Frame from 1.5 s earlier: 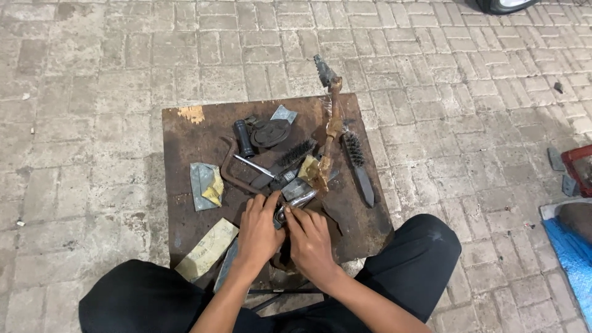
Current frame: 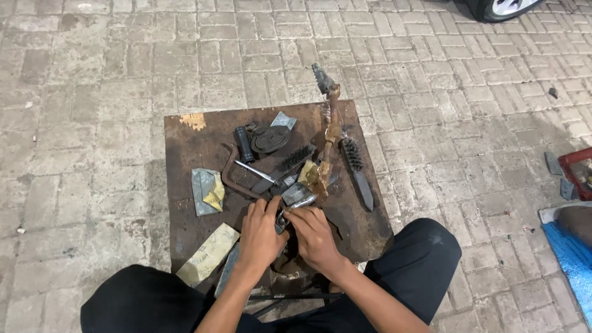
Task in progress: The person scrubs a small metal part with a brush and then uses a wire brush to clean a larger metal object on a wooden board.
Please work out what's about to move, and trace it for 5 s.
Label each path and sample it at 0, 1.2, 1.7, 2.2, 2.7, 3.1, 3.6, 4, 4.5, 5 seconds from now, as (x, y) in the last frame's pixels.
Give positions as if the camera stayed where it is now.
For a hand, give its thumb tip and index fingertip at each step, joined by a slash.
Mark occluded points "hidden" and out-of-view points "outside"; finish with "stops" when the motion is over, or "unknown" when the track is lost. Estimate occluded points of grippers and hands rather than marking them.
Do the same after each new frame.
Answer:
small folded brown sandpaper: (285, 212) (322, 219) (306, 224) (308, 233) (298, 238) (289, 232) (288, 214) stops
right hand: (292, 226)/(286, 213) (316, 222)/(319, 221) (293, 223)/(297, 223) (294, 230)/(300, 230) (290, 239)/(295, 236) (289, 243)/(294, 240) (291, 241)/(294, 239) (297, 245)/(299, 241) (302, 243)/(301, 239) (297, 243)/(298, 239)

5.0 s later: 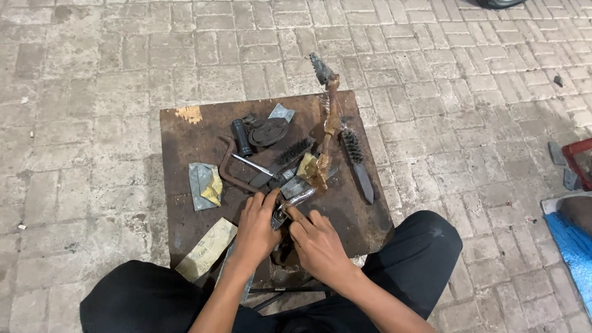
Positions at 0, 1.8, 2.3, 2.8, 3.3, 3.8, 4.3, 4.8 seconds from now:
small folded brown sandpaper: (286, 210) (288, 211) (299, 226) (314, 202) (312, 214) (302, 203) (298, 197) (300, 201)
right hand: (296, 238)/(297, 234) (293, 245)/(301, 244) (297, 232)/(303, 237) (307, 206)/(310, 205) (306, 214)/(304, 215) (300, 208)/(294, 202) (295, 208)/(291, 194) (296, 202)/(297, 198)

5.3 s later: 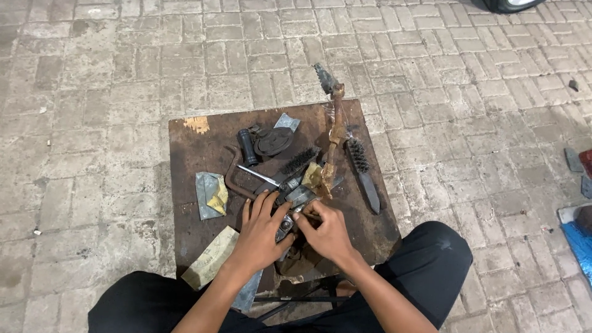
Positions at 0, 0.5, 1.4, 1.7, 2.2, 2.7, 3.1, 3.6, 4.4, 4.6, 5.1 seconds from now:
small folded brown sandpaper: (310, 216) (312, 217) (303, 219) (301, 219) (313, 219) (304, 217) (304, 214) (304, 210) (300, 210) (301, 212) (306, 228)
left hand: (289, 238)/(288, 202) (294, 236)/(291, 205) (291, 219)/(292, 221) (291, 221)/(289, 224) (298, 234)/(285, 195) (294, 236)/(284, 196) (295, 236)/(282, 195) (295, 235)/(277, 196) (294, 241)/(279, 200) (291, 243)/(279, 202) (291, 242)/(284, 207)
right hand: (298, 217)/(306, 221) (303, 216)/(302, 212) (298, 220)/(292, 219) (298, 222)/(296, 222) (305, 215)/(298, 217) (300, 217)/(298, 217) (299, 216)/(310, 226) (299, 213)/(311, 226) (293, 215)/(304, 225) (295, 214)/(303, 220) (297, 235)/(297, 232)

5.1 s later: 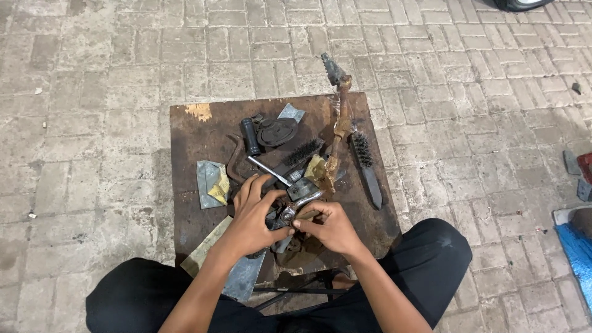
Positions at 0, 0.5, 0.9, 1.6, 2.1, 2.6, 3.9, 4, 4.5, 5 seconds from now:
small folded brown sandpaper: (306, 216) (303, 213) (302, 210) (305, 208) (300, 209) (297, 209) (297, 214) (301, 211) (312, 196) (314, 193)
left hand: (291, 231)/(284, 195) (294, 219)/(292, 220) (299, 217)/(295, 216) (291, 211)/(295, 222) (291, 213)/(293, 202) (289, 207)/(293, 206) (284, 239)/(284, 183) (282, 238)/(283, 182) (280, 235)/(284, 190) (281, 235)/(285, 193)
right hand: (297, 223)/(297, 220) (304, 212)/(302, 209) (304, 209)/(304, 202) (308, 207)/(309, 200) (306, 208)/(304, 204) (305, 209)/(303, 214) (297, 220)/(293, 214) (298, 221)/(295, 216) (308, 205)/(304, 197) (319, 209)/(311, 191)

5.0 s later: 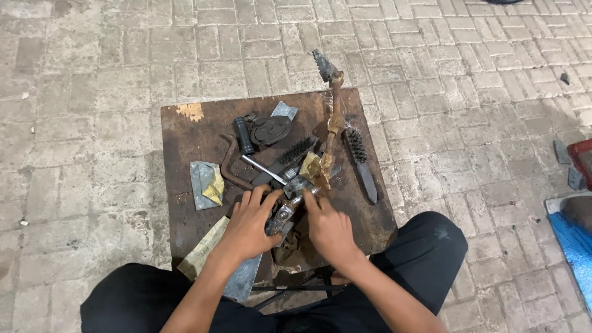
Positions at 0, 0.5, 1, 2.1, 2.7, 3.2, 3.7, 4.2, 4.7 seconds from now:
right hand: (314, 207)/(306, 190) (309, 210)/(300, 192) (317, 211)/(307, 190) (310, 214)/(300, 190) (318, 214)/(303, 193) (318, 217)/(303, 195) (320, 214)/(303, 194) (305, 215)/(295, 189) (305, 220)/(297, 191)

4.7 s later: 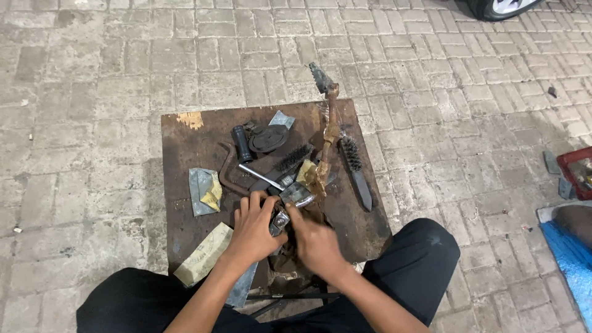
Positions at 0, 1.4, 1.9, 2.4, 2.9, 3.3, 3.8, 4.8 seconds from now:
long metal lever wrapped in brown tape: (323, 168) (317, 168) (315, 162) (322, 157) (326, 155) (323, 166) (323, 167) (316, 196)
small folded brown sandpaper: hidden (306, 189) (311, 186) (318, 181) (326, 184) hidden hidden hidden
left hand: (282, 237)/(274, 200) (274, 235)/(261, 200) (274, 221)/(265, 193) (288, 216)/(268, 197) (284, 218)/(271, 193) (286, 230)/(275, 199) (288, 231)/(278, 199) (258, 269)/(246, 224)
right hand: (302, 229)/(294, 199) (309, 217)/(303, 191) (321, 200)/(314, 180) (325, 197)/(319, 176) (336, 191)/(327, 174) (336, 168)/(330, 165) (336, 168)/(329, 162) (334, 206)/(328, 207)

